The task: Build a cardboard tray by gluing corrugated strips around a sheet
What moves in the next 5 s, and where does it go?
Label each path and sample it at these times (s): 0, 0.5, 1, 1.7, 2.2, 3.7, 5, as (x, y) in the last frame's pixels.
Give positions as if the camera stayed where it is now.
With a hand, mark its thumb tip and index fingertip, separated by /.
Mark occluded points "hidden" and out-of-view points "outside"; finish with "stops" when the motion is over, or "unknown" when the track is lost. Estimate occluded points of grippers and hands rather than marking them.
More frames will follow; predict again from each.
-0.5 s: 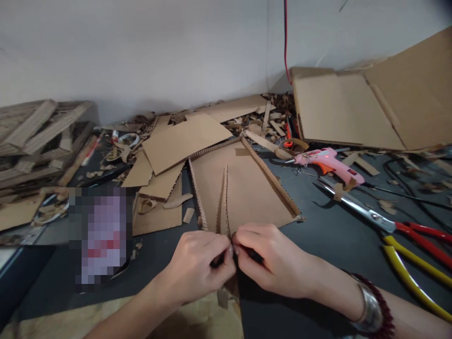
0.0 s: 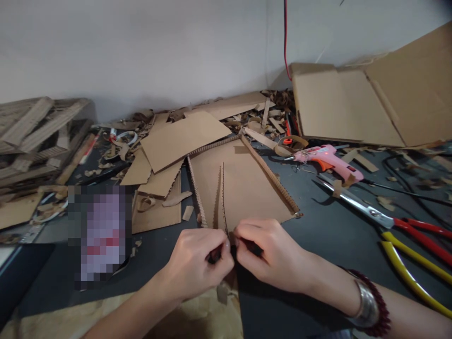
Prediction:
narrow corrugated cardboard strip: (224, 202) (225, 203) (215, 206) (216, 205) (214, 205) (223, 206) (223, 204)

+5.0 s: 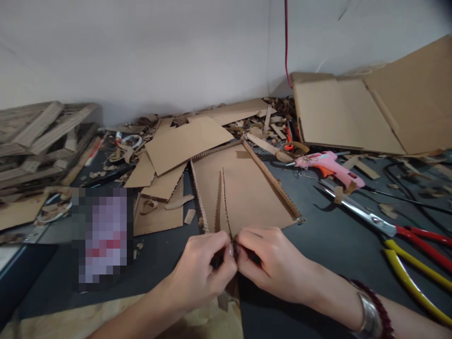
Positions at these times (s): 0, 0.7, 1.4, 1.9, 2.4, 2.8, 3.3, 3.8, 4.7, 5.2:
narrow corrugated cardboard strip: (226, 207) (229, 206) (234, 205) (235, 206) (228, 206) (226, 207) (220, 206) (212, 213) (213, 214) (212, 217)
left hand: (229, 245)/(224, 266) (230, 243)/(226, 261) (228, 240)/(227, 253) (230, 239)/(230, 255) (228, 238)/(233, 251) (226, 240)/(230, 254) (230, 238)/(232, 255) (229, 239)/(233, 256) (229, 247)/(231, 267) (230, 249)/(229, 271)
right hand: (241, 246)/(248, 265) (240, 244)/(245, 260) (239, 242)/(245, 259) (242, 242)/(249, 260) (244, 241)/(235, 238) (242, 237)/(233, 240) (244, 237)/(235, 238) (243, 236)/(235, 241) (241, 240)/(235, 243) (243, 235)/(238, 238)

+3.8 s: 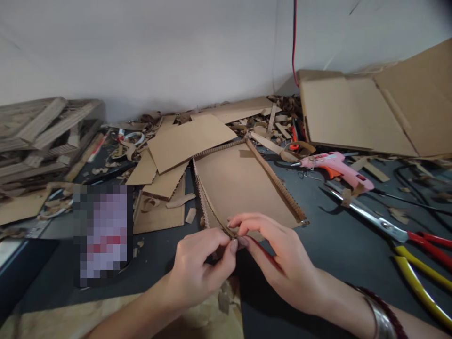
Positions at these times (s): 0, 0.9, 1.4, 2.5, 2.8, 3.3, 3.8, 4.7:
narrow corrugated cardboard strip: (215, 213) (215, 213) (214, 217) (216, 216) (216, 217) (217, 216) (224, 216) (224, 219)
left hand: (232, 240)/(236, 258) (232, 249)/(233, 269) (232, 250)/(231, 273) (237, 250)/(229, 274) (249, 256)/(232, 271) (244, 254)/(234, 272) (256, 271)/(233, 268) (252, 263)/(237, 271)
right hand: (247, 238)/(238, 242) (245, 241)/(239, 245) (247, 237)/(241, 240) (247, 237)/(242, 241) (243, 241)/(237, 244) (247, 233)/(241, 236) (246, 250)/(241, 252) (242, 245)/(238, 248)

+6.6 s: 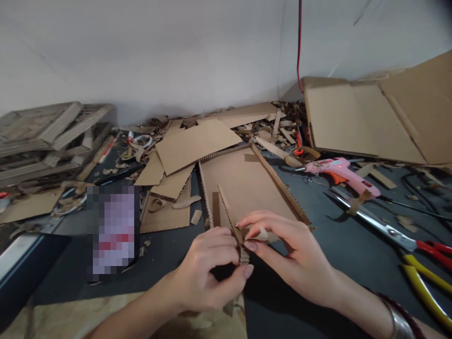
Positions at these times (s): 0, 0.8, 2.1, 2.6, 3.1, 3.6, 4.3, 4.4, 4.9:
narrow corrugated cardboard strip: (233, 226) (235, 236) (237, 240) (238, 240) (237, 240) (246, 247) (242, 244) (243, 244) (247, 245)
left hand: (248, 263)/(240, 285) (241, 272)/(237, 292) (248, 263)/(237, 288) (244, 266)/(237, 290) (250, 254)/(250, 273) (252, 268)/(243, 291) (246, 252)/(243, 268) (247, 252)/(247, 270) (251, 255)/(253, 274)
right hand: (251, 242)/(249, 247) (257, 228)/(257, 236) (254, 242)/(247, 244) (249, 246)/(242, 248) (254, 244)/(241, 242) (261, 230)/(251, 225) (251, 242)/(245, 250) (253, 240)/(248, 249) (253, 233)/(248, 240)

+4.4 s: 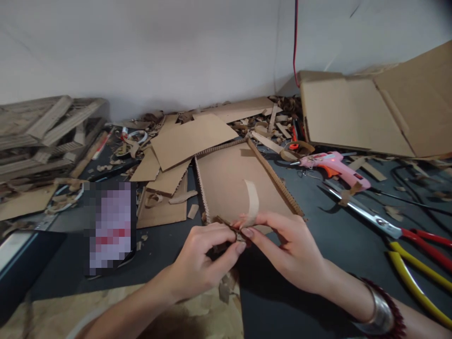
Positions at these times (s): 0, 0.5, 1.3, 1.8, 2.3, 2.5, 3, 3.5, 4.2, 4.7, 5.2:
narrow corrugated cardboard strip: (237, 235) (241, 236) (235, 230) (238, 232) (239, 229) (236, 228) (237, 225) (234, 224) (237, 228) stops
left hand: (241, 243)/(241, 260) (244, 245)/(247, 263) (237, 240)/(240, 252) (238, 242)/(235, 258) (237, 240)/(235, 255) (236, 240)/(240, 250) (234, 234)/(240, 241) (234, 230)/(239, 238) (235, 235)/(243, 246) (240, 235)/(242, 247) (238, 233)/(236, 236)
right hand: (246, 231)/(242, 240) (247, 224)/(243, 231) (248, 231)/(239, 231) (249, 234)/(244, 239) (252, 231)/(247, 234) (249, 229)/(243, 229) (252, 221)/(249, 229) (258, 211)/(258, 221) (247, 229)/(238, 240) (246, 224)/(246, 246) (244, 228)/(246, 228)

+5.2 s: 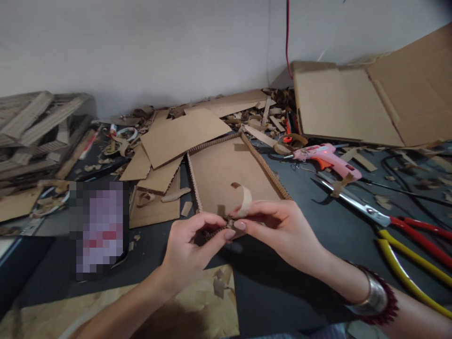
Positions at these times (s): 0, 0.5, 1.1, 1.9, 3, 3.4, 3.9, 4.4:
left hand: (230, 230)/(228, 233) (232, 229)/(228, 230) (232, 232)/(228, 233) (232, 231)/(229, 234) (232, 236)/(228, 236) (235, 234)/(234, 241) (235, 236)/(240, 248) (233, 236)/(235, 245)
right hand: (235, 225)/(237, 224) (235, 224)/(235, 223) (241, 217)/(240, 224) (244, 212)/(243, 220) (237, 217)/(240, 222) (239, 221)/(239, 226) (242, 223)/(241, 231) (238, 223)/(239, 221)

